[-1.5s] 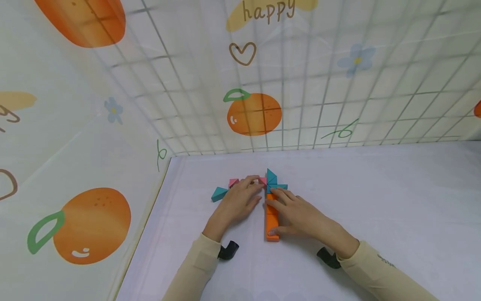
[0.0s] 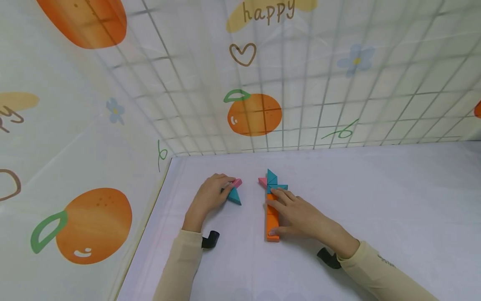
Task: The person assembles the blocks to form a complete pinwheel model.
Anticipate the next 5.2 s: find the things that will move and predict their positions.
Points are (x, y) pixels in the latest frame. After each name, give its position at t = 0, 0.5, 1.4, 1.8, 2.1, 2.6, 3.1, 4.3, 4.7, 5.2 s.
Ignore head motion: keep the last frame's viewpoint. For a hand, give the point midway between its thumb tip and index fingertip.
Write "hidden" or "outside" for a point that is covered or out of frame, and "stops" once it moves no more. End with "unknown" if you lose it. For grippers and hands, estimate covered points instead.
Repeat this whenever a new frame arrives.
small pink triangular block: (237, 183) (244, 184) (251, 187) (254, 187) (254, 187) (257, 186) (257, 186) (237, 181) (232, 178) (232, 178)
teal triangular block: (234, 196) (237, 198) (238, 199) (239, 195) (239, 195) (239, 195) (239, 195) (239, 195) (238, 196) (249, 194)
left hand: (233, 183) (240, 184) (246, 188) (249, 189) (249, 189) (251, 190) (251, 190) (236, 184) (235, 193) (245, 193)

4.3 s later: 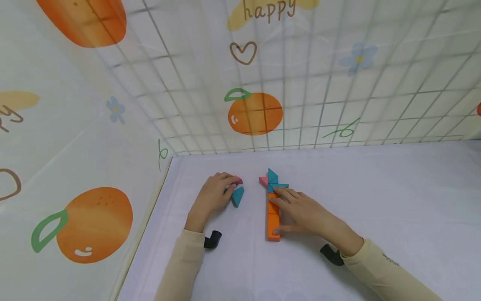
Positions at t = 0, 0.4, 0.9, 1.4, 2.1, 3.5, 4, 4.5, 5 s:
teal triangular block: (238, 196) (239, 195) (250, 193) (251, 192) (252, 191) (258, 187) stops
left hand: (237, 184) (236, 192) (245, 192) (246, 192) (246, 190) (250, 189) stops

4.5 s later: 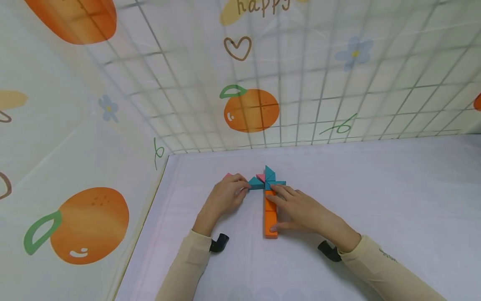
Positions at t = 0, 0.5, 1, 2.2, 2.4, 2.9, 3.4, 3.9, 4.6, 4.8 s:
left hand: (247, 190) (248, 188) (249, 188) (249, 187) (249, 187) (231, 177) (221, 187) (213, 186) (225, 178) (227, 178)

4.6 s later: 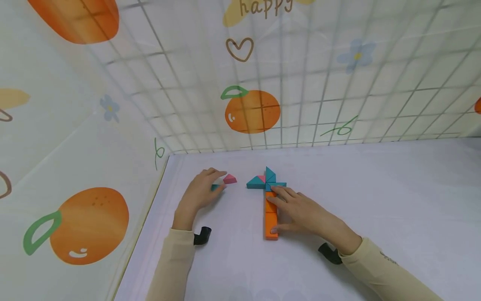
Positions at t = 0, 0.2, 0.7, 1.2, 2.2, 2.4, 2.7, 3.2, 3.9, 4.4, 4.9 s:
small pink triangular block: (230, 179) (230, 179) (231, 180) (231, 180) (236, 191) (238, 192) (241, 192) (241, 192) (252, 194) stops
left hand: (225, 179) (228, 179) (229, 183) (230, 180) (233, 189) (235, 191) (237, 191) (236, 193) (248, 195) (249, 195) (252, 194)

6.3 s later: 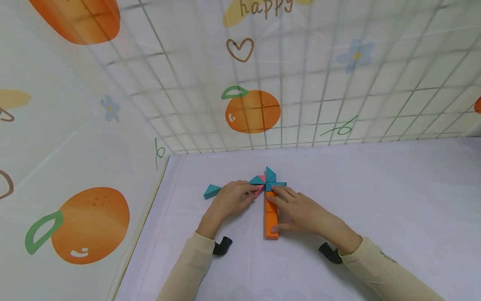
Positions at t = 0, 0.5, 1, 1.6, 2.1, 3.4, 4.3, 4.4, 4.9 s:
teal triangular block: (212, 191) (212, 191) (212, 191) (212, 191) hidden (225, 189) (231, 193) (231, 194) (240, 201)
left hand: (257, 192) (255, 194) (256, 194) (256, 193) (234, 180) (222, 188) (227, 191) (228, 192) (236, 199)

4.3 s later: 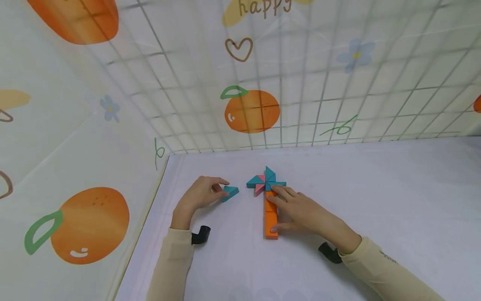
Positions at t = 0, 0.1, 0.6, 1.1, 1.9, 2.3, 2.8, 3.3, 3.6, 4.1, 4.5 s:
teal triangular block: (230, 192) (230, 193) (240, 201) (239, 202) (249, 206) (241, 199) (247, 202) (251, 202) (253, 203) (256, 201) (261, 199)
left hand: (227, 191) (228, 192) (236, 198) (234, 199) (247, 205) (238, 196) (243, 199) (246, 203) (245, 202) (250, 205) (256, 202)

